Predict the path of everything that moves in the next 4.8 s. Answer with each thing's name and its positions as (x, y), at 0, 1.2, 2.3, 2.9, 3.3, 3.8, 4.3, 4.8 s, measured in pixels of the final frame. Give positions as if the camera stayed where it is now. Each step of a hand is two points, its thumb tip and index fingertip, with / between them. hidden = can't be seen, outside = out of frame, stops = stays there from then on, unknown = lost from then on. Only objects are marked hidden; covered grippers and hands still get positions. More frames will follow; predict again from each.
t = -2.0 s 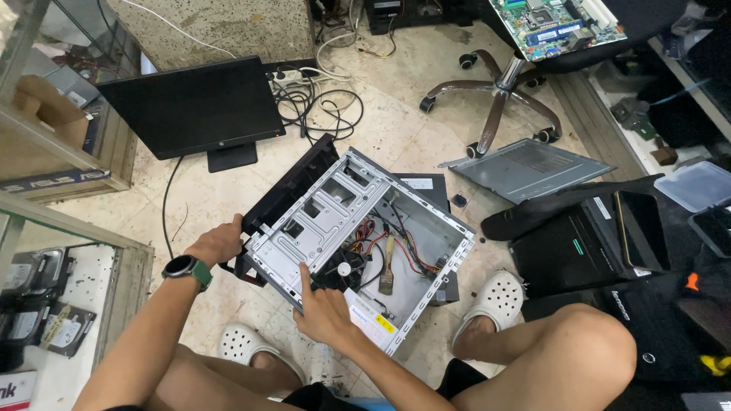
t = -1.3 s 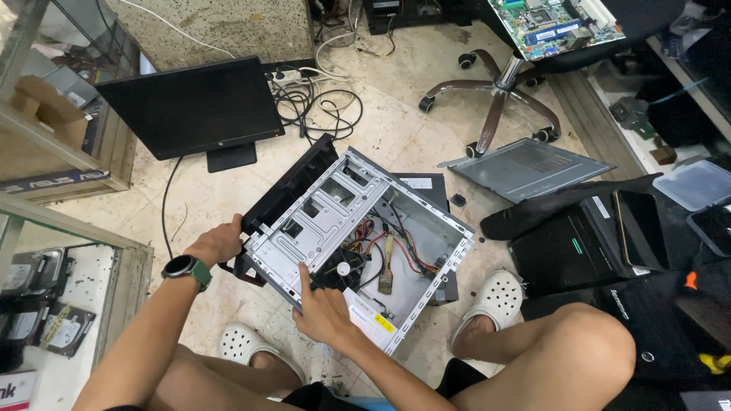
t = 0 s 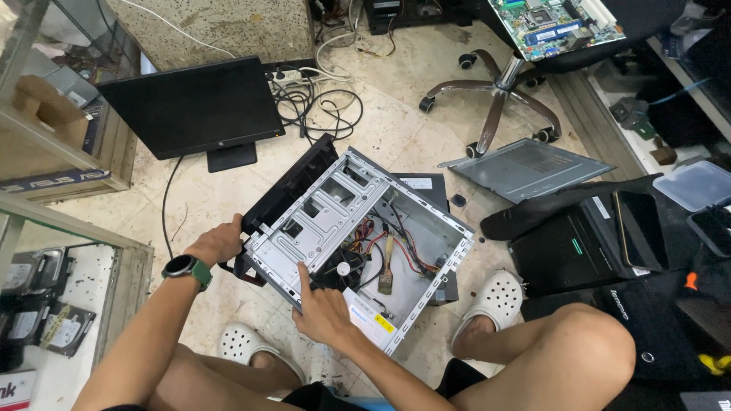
right hand: (294, 309)/(301, 263) (294, 308)/(301, 262) (294, 308)/(301, 262) (294, 309)/(301, 262) (295, 308)/(294, 268) (295, 307)/(289, 272) stops

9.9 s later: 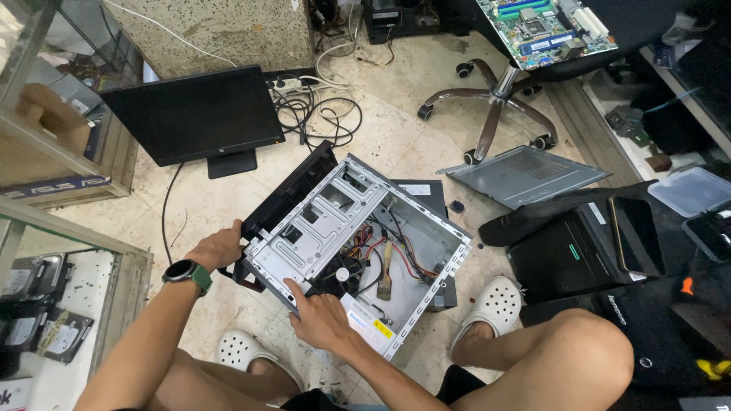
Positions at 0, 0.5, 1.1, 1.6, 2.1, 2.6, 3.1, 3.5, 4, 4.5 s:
black plastic front panel of computer case: (284, 199) (284, 198) (285, 199) (285, 198) (285, 198) (285, 198) (285, 199) (285, 199) (284, 200) (276, 222)
left hand: (238, 248)/(240, 235) (238, 247)/(239, 236) (237, 248)/(240, 235) (238, 247)/(240, 235) (237, 247)/(240, 236) (234, 249)/(240, 235) (237, 248)/(240, 236) (236, 248)/(240, 236) (229, 246)/(238, 233) (230, 277)/(239, 260)
right hand: (294, 313)/(288, 278) (294, 312)/(288, 278) (294, 312)/(288, 278) (294, 312)/(287, 278) (295, 312)/(288, 278) (294, 312)/(287, 278) (294, 312)/(287, 277) (295, 312)/(288, 278) (300, 322)/(288, 279) (326, 345)/(293, 308)

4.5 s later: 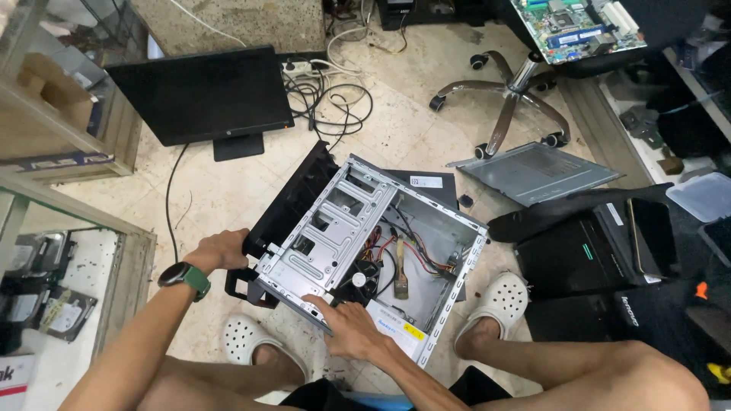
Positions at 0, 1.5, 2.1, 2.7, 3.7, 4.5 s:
open grey metal computer case: (373, 260) (379, 271) (379, 267) (379, 274) stops
black plastic front panel of computer case: (288, 208) (284, 241) (286, 243) (292, 257) (288, 254) (275, 247)
left hand: (241, 262)/(249, 245) (254, 243)/(282, 267) (259, 255)/(278, 279) (261, 284)/(274, 288) (248, 292)/(264, 297) (229, 283)/(264, 292)
right hand: (338, 335)/(305, 296) (359, 352)/(329, 326) (353, 352)/(329, 327) (355, 361)/(333, 334) (349, 357)/(330, 332) (357, 361)/(334, 333)

